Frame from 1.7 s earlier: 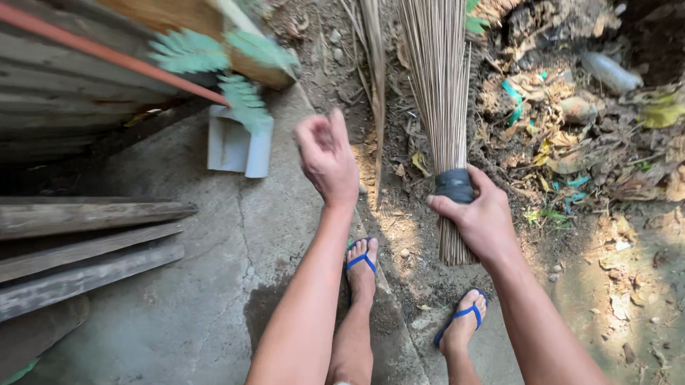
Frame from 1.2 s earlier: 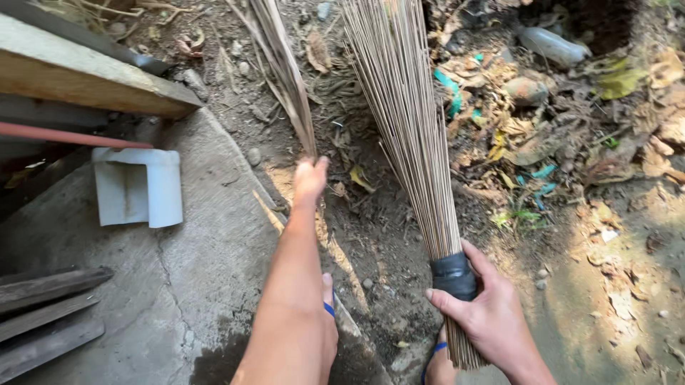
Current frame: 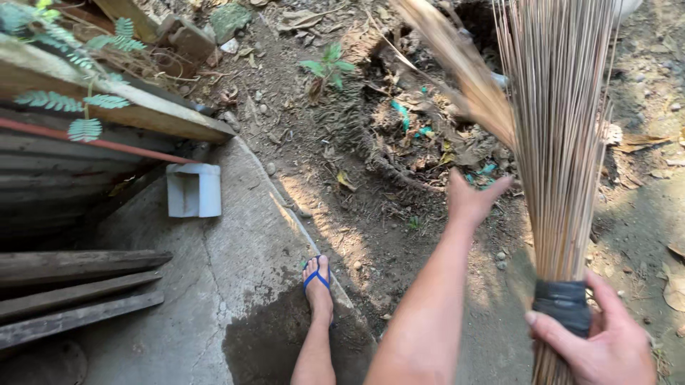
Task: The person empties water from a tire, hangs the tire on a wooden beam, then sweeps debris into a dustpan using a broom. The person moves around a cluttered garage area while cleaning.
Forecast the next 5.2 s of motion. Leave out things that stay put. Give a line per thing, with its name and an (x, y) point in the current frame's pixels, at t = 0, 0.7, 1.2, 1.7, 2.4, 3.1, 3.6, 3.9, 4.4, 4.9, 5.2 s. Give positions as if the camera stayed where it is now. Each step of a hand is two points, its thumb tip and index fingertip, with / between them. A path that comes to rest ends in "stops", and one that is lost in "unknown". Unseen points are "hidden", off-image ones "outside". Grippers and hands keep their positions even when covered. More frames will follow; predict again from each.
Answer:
stick broom with black band: (559, 192) (242, 182) (228, 162) (209, 145) (298, 156) (325, 272) (350, 301) (398, 332) (526, 371) outside outside
dried palm frond: (471, 80) (501, 103) stops
white dustpan with long reddish handle: (194, 190) (194, 190) (194, 190) (187, 191) (207, 208) (217, 291) (264, 319) (274, 326) (348, 320) (505, 372) (533, 366)
left hand: (499, 186)/(456, 174) (112, 193)/(93, 196) (41, 123)/(6, 125) (23, 123)/(20, 126) (43, 214)/(30, 215) outside outside outside outside outside outside
right hand: (530, 320)/(558, 282) (251, 229)/(259, 230) (222, 209)/(232, 211) (203, 189)/(213, 189) (283, 197)/(291, 201) (320, 310)/(318, 315) (352, 332)/(357, 335) outside outside outside outside

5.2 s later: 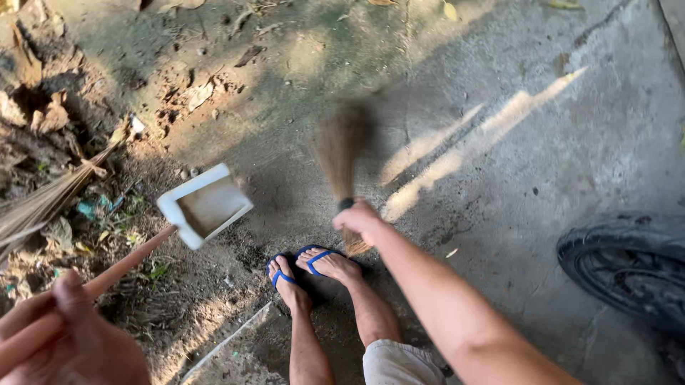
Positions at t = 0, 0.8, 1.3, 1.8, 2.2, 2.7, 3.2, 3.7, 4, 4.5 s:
stick broom with black band: (342, 171) (310, 245) (416, 222) (482, 294) (405, 282) (425, 371) (278, 333) (373, 312) (197, 313) (252, 283)
white dustpan with long reddish handle: (205, 204) (220, 174) (266, 139) (294, 99) (260, 159) (247, 212) (245, 253) (191, 268) (124, 268) (22, 308)
left hand: (65, 299)/(66, 309) (54, 207)/(60, 216) (110, 193)/(118, 199) (197, 210)/(183, 207) (132, 248)/(126, 253) (135, 319)/(132, 313) (125, 363)/(123, 359) outside outside outside
right hand: (344, 225)/(347, 213) (308, 313)/(312, 294) (380, 264)/(389, 258) (444, 343)/(451, 337) (365, 301)/(364, 302) outside outside/(267, 379) (320, 339)/(328, 338) outside/(204, 362) (208, 337)/(233, 318)

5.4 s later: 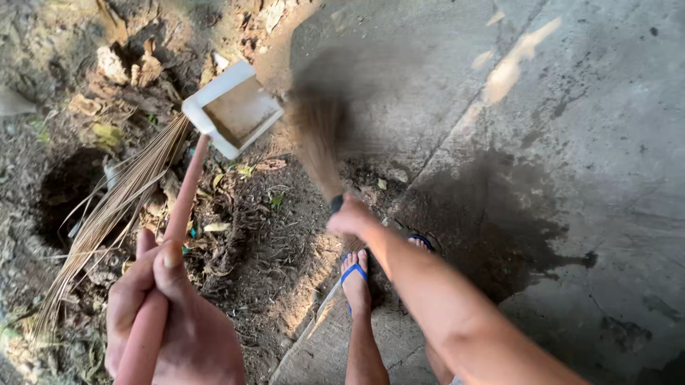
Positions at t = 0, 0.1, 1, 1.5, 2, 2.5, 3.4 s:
stick broom with black band: (323, 166) (307, 178) (335, 194) (339, 222) (446, 186) (461, 221) (601, 366)
white dustpan with long reddish handle: (233, 109) (223, 100) (161, 33) (259, 84) (294, 69) (476, 62) outside
left hand: (165, 252)/(171, 254) (166, 250)/(171, 250) (107, 285)/(131, 273) (162, 266)/(170, 262) (208, 245)/(212, 246) (371, 194)/(353, 202) outside/(630, 317)
right hand: (344, 227)/(354, 197) (341, 243)/(343, 210) (370, 273)/(375, 233) (329, 294)/(341, 272) (398, 241)/(422, 226) (429, 286)/(453, 267) (545, 372)/(557, 374)

